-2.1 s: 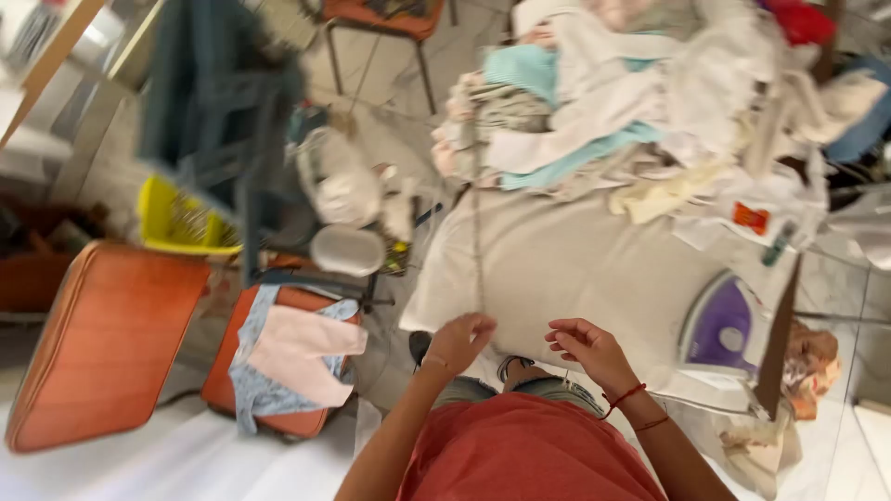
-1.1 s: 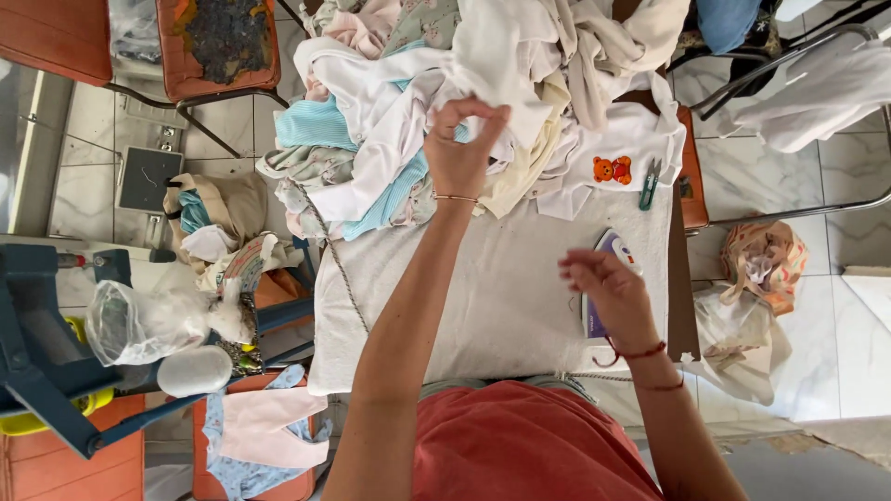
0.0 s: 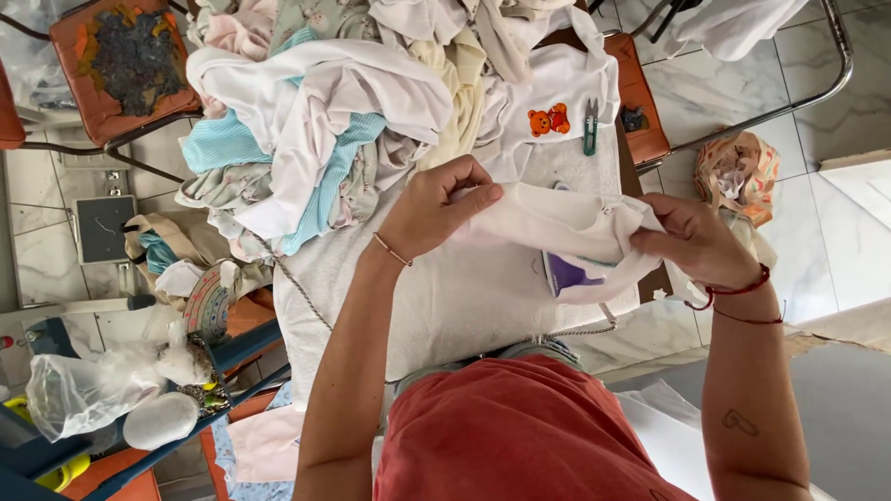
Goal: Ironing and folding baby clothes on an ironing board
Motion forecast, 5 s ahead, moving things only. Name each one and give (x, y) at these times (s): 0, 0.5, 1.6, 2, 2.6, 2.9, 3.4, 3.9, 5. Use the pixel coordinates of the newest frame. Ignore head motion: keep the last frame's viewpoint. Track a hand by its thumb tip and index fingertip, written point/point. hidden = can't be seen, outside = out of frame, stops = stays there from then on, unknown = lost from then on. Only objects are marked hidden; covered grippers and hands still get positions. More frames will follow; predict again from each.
small white baby garment: (564, 234) (545, 235) (759, 62) (639, 122) (639, 122) hidden hidden hidden hidden
white bodysuit with turquoise pocket: (323, 111) (323, 111) (323, 111) (323, 111) (332, 110) (376, 209) (432, 211) (498, 298) (459, 255)
left hand: (496, 190)/(482, 203) (474, 209)/(455, 236) (552, 277)/(559, 264) (542, 282)/(545, 270) (477, 311)/(481, 285) (302, 259)/(350, 235) (421, 281)/(373, 233) (361, 362)/(364, 332) (412, 346)/(399, 331)
right hand: (633, 241)/(617, 219) (624, 215)/(608, 217) (815, 51)/(826, 41) (695, 167)/(701, 152) (409, 101)/(423, 89) (417, 289)/(434, 295) (434, 323)/(434, 262) (560, 308)/(565, 270) (488, 327)/(493, 307)

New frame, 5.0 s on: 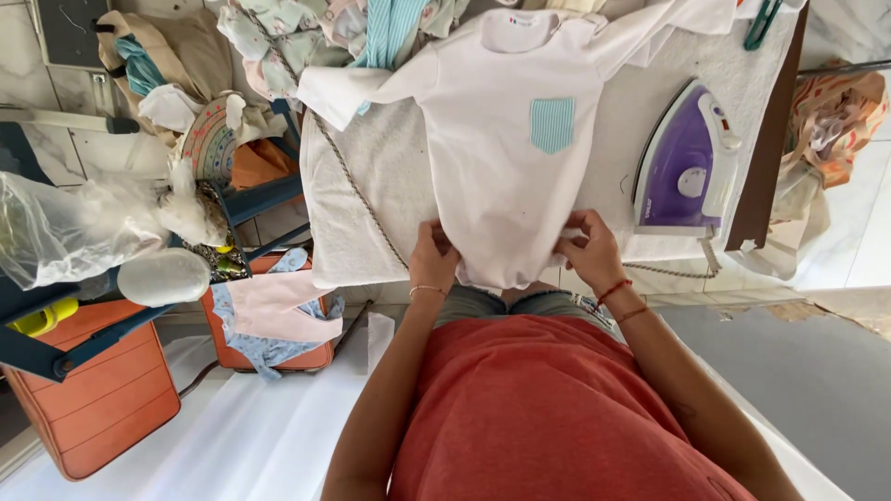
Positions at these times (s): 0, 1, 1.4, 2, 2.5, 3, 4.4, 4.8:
white bodysuit with turquoise pocket: (508, 146) (513, 175) (511, 162) (496, 174) (507, 159) (503, 156) (517, 148) (522, 150)
purple and white iron: (689, 164) (689, 164) (689, 164) (523, 144) (534, 227) (518, 226) (476, 199) (468, 188)
left hand: (458, 246)/(444, 225) (448, 255)/(441, 255) (448, 258)/(436, 251) (450, 265)/(449, 275) (452, 264)/(448, 258) (436, 258)/(436, 265) (415, 105)/(399, 115) (403, 95)/(394, 112)
right hand: (553, 242)/(564, 220) (586, 249)/(585, 248) (697, 176)/(745, 155) (518, 164)/(507, 125) (532, 253)/(510, 230) (506, 249)/(489, 218) (468, 193)/(485, 162) (454, 177)/(468, 135)

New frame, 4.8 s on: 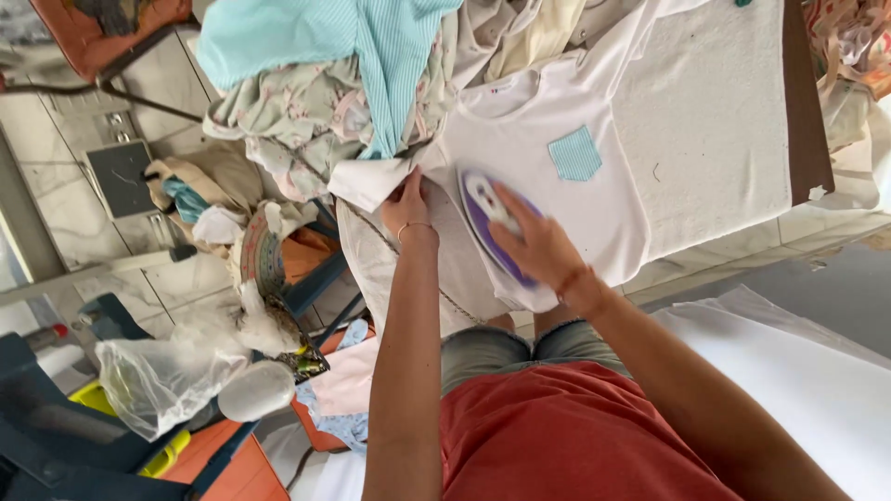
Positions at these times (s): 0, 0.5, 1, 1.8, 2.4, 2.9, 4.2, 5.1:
white bodysuit with turquoise pocket: (543, 181) (553, 180) (554, 175) (544, 186) (542, 187) (542, 187) (473, 260) (475, 276)
purple and white iron: (501, 230) (510, 221) (524, 182) (598, 140) (593, 231) (603, 284) (746, 144) (746, 144)
left hand: (417, 165)/(413, 181) (423, 168)/(417, 186) (428, 169)/(424, 181) (433, 168)/(432, 176) (442, 197)/(442, 201) (496, 313)/(492, 314) (539, 235)/(526, 208) (502, 188)/(499, 170)
right hand: (487, 229)/(488, 186) (492, 217)/(494, 175) (513, 179)/(534, 145) (607, 130)/(604, 96) (582, 246)/(576, 207) (612, 320)/(567, 306) (634, 128)/(645, 94) (661, 195)/(670, 159)

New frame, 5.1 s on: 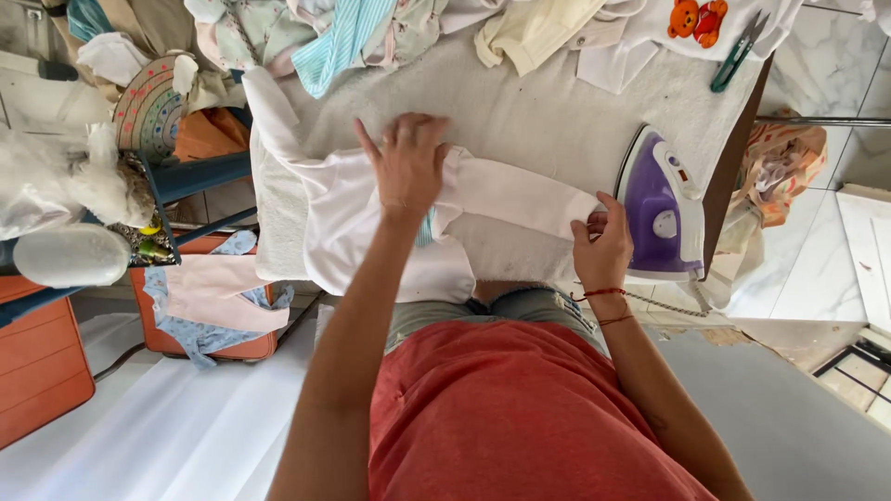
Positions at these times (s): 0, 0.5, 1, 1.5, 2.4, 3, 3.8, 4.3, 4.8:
white bodysuit with turquoise pocket: (383, 230) (381, 230) (386, 224) (390, 226) (387, 227) (377, 231) (472, 227) (496, 246) (483, 253)
purple and white iron: (661, 206) (661, 206) (661, 206) (661, 206) (661, 206) (527, 226) (660, 182) (659, 172) (659, 172)
left hand: (445, 153)/(449, 133) (444, 152)/(430, 150) (489, 198)/(487, 162) (510, 241)/(513, 185) (540, 288)/(575, 252) (464, 159)/(438, 145) (608, 296)/(603, 278) (440, 105)/(462, 71) (441, 122)/(430, 130)
right hand: (579, 225)/(601, 196) (587, 243)/(583, 235) (579, 253)/(615, 207) (553, 289)/(528, 277) (677, 232)/(696, 208) (514, 240)/(517, 207) (661, 168)/(685, 141) (581, 193)/(593, 174) (519, 228)/(518, 215)

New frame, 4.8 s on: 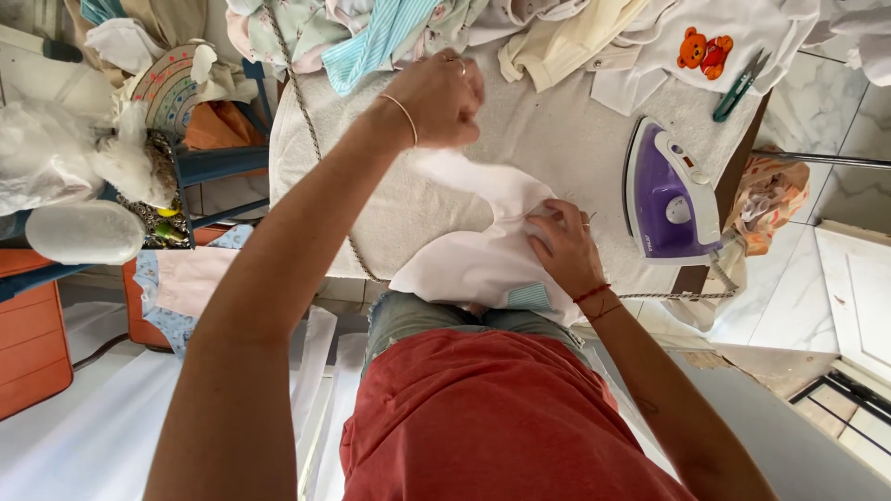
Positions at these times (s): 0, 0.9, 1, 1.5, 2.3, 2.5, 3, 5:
purple and white iron: (671, 192) (671, 192) (671, 192) (671, 192) (468, 134) (494, 158) (531, 161) (706, 215)
left hand: (470, 126)/(459, 133) (460, 77)/(452, 65) (464, 98)/(448, 63) (427, 112)/(430, 93) (374, 139)/(358, 100) (383, 140)/(364, 103) (388, 142)/(370, 105) unknown
right hand: (532, 235)/(532, 222) (529, 223)/(535, 209) (534, 224)/(538, 208) (674, 184)/(717, 169) (446, 135)/(450, 96) (472, 163)/(474, 122) (519, 172)/(521, 133) (559, 196)/(571, 196)

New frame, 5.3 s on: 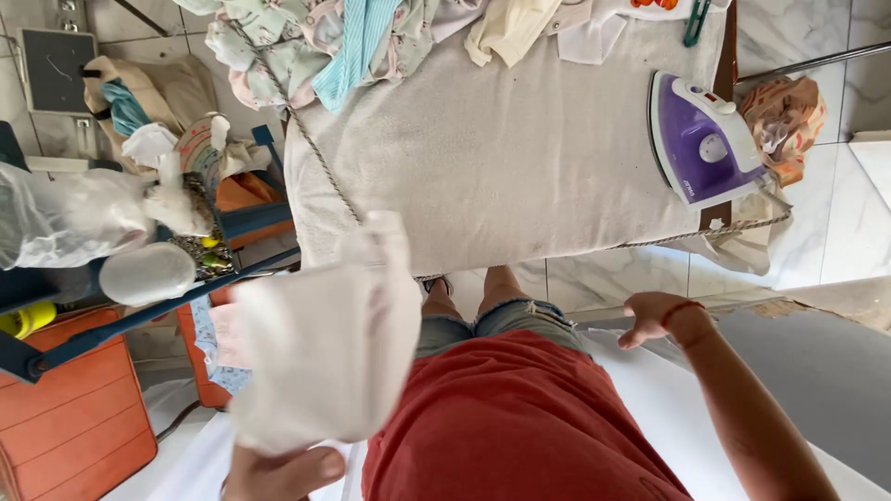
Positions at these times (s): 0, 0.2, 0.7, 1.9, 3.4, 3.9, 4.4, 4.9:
white bodysuit with turquoise pocket: (327, 348) (440, 286) (562, 156) (497, 168) (485, 178) stops
purple and white iron: (702, 139) (702, 139) (702, 139) (702, 139) (510, 154) (479, 147) (544, 127) (694, 146)
left hand: (341, 465)/(320, 388) (460, 384)/(489, 336) (426, 224)/(411, 196) (411, 230)/(413, 233) (435, 247)/(438, 267) (395, 246)/(396, 252) (406, 243)/(354, 242) (465, 258)/(453, 247)
right hand: (620, 350)/(622, 313) (590, 306)/(533, 210) (683, 156)/(672, 125) (616, 240)/(619, 231) (490, 161)/(492, 124) (460, 159)/(462, 124) (529, 132)/(546, 87) (689, 142)/(751, 87)

